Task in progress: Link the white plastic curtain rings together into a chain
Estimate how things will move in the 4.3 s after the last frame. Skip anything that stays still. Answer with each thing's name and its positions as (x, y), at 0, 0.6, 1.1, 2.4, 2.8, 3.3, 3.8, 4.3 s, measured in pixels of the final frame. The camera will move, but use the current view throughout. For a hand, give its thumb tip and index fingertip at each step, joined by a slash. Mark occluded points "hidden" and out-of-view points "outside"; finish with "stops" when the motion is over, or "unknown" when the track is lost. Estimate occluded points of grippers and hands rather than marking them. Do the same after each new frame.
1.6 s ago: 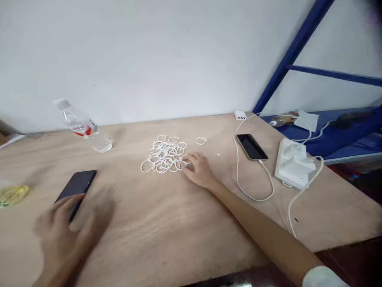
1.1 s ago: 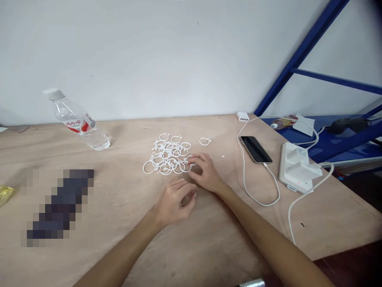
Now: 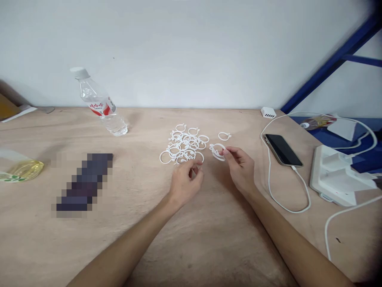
white plastic curtain ring: (217, 155) (205, 158) (202, 165) (201, 167) (194, 171) (184, 180) stops
white plastic curtain ring: (218, 149) (207, 152) (205, 163) (210, 153) stops
left hand: (198, 171)/(203, 166) (200, 162)/(202, 162) (198, 160)/(199, 165) (204, 164)/(199, 163) (199, 176)/(194, 164) (193, 184)/(191, 181) (192, 183)/(190, 184) (191, 183)/(188, 189)
right hand: (224, 150)/(222, 149) (215, 159)/(212, 159) (216, 167)/(209, 155) (212, 160)/(206, 158) (202, 166)/(194, 166) (194, 177)/(188, 173) (193, 177)/(188, 175) (193, 178)/(188, 180)

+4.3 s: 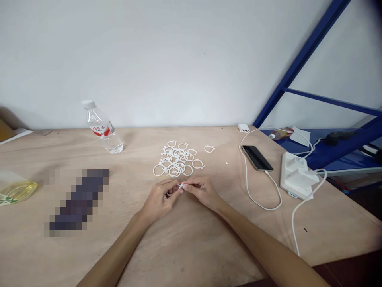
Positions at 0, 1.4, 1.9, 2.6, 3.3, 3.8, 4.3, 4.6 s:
left hand: (182, 189)/(179, 195) (209, 220)/(217, 210) unknown
right hand: (183, 185)/(179, 187) (189, 174)/(187, 177) (186, 168)/(183, 170) (190, 173)/(187, 176) (192, 177)/(192, 180) (180, 184)/(179, 187) (180, 179)/(180, 183) (182, 175)/(181, 181)

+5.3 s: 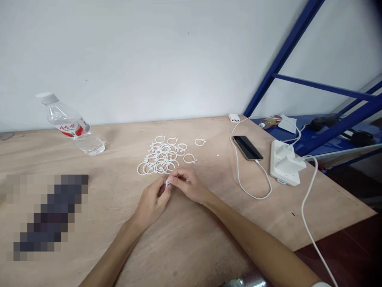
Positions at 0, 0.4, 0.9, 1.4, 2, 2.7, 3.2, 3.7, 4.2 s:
white plastic curtain ring: (167, 184) (177, 204) (178, 208) stops
white plastic curtain ring: (189, 159) (189, 159) (168, 174) (163, 178) (170, 178) (176, 192) (183, 194) stops
white plastic curtain ring: hidden hidden hidden hidden hidden hidden (166, 169) (160, 172) (164, 185)
left hand: (170, 185)/(165, 193) (185, 207)/(184, 197) (169, 183)/(166, 164) (167, 183)/(165, 165) (169, 185)/(171, 171) (176, 193)/(184, 182) (165, 178)/(168, 176) (164, 177)/(163, 171) (170, 183)/(167, 184)
right hand: (168, 176)/(169, 183) (190, 165)/(188, 160) (173, 181)/(167, 183) (174, 169)/(169, 168) (173, 170)/(171, 172) (179, 165)/(175, 164) (173, 171)/(169, 170) (166, 182)/(158, 180) (169, 172)/(165, 175)

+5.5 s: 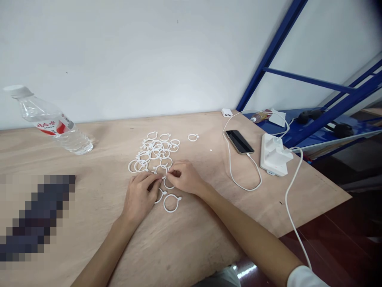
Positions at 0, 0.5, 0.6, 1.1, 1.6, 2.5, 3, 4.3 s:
white plastic curtain ring: (161, 171) (160, 171) (160, 171) (160, 168) (150, 174) (154, 179) (158, 180) (156, 177)
left hand: (160, 180)/(163, 179) (160, 181)/(163, 178) (159, 180)/(162, 177) (159, 175)/(154, 171) (156, 176)/(147, 177) (158, 182)/(155, 174) (162, 183)/(161, 177) (162, 180)/(159, 168)
right hand: (169, 174)/(170, 178) (165, 170)/(166, 170) (166, 170)/(166, 171) (164, 170)/(166, 170) (166, 176)/(161, 175) (163, 175)/(160, 177) (166, 176)/(165, 175) (164, 175)/(164, 167)

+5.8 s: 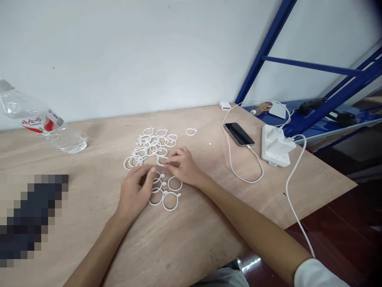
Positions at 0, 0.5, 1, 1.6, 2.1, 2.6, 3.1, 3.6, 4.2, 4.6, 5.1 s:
white plastic curtain ring: (155, 177) (155, 186) stops
white plastic curtain ring: (162, 160) (152, 164) (155, 173) (158, 174) (158, 174) (154, 175) (156, 173) (156, 173) (156, 173) (156, 173) hidden
white plastic curtain ring: hidden hidden hidden (135, 160) (135, 160) (133, 163) (148, 167) (156, 178) (163, 183) stops
white plastic curtain ring: (130, 163) (130, 163) (130, 163) (130, 163) (130, 163) (130, 163) (130, 163) (130, 163) (138, 165) (140, 166) (154, 173)
left hand: (156, 170)/(158, 171) (153, 167)/(154, 165) (159, 174)/(154, 162) (161, 177)/(161, 165) (160, 176)/(160, 165) (134, 169)/(136, 165) (152, 174)/(151, 174) (163, 182)/(160, 171) (141, 171)/(138, 169) (144, 170)/(138, 164) (155, 177)/(155, 166)
right hand: (165, 164)/(162, 164) (156, 173)/(155, 176) (162, 165)/(157, 162) (160, 165)/(156, 166) (160, 165)/(157, 166) (162, 169)/(156, 172) (162, 167)/(157, 162) (168, 166)/(158, 161) (167, 164)/(159, 161) (164, 165)/(158, 160) (162, 164)/(155, 167)

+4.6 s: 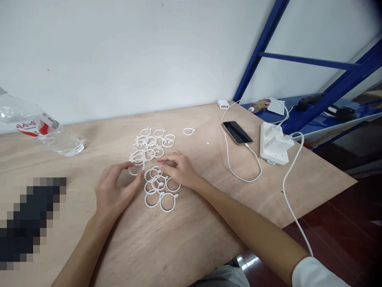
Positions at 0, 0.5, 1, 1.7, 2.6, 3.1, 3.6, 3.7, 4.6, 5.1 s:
white plastic curtain ring: (136, 167) (150, 174) (151, 174) (149, 173) hidden hidden hidden hidden hidden hidden
white plastic curtain ring: hidden hidden hidden hidden (153, 155) (147, 162) (143, 166) (144, 168) (146, 173) (144, 176)
left hand: (141, 171)/(135, 165) (152, 178)/(152, 167) (154, 179)/(154, 168) (148, 173)/(149, 160) (147, 173)/(151, 164) (146, 171)/(146, 161) (148, 171)/(143, 158) (149, 171)/(145, 158) (148, 173)/(147, 160) (138, 166)/(140, 164)
right hand: (161, 166)/(155, 161) (158, 165)/(151, 168) (157, 165)/(155, 170) (155, 170)/(154, 171) (154, 169)/(147, 168) (150, 182)/(145, 183) (154, 171)/(148, 173) (156, 166)/(150, 167) (156, 166)/(152, 167) (156, 170)/(152, 171)

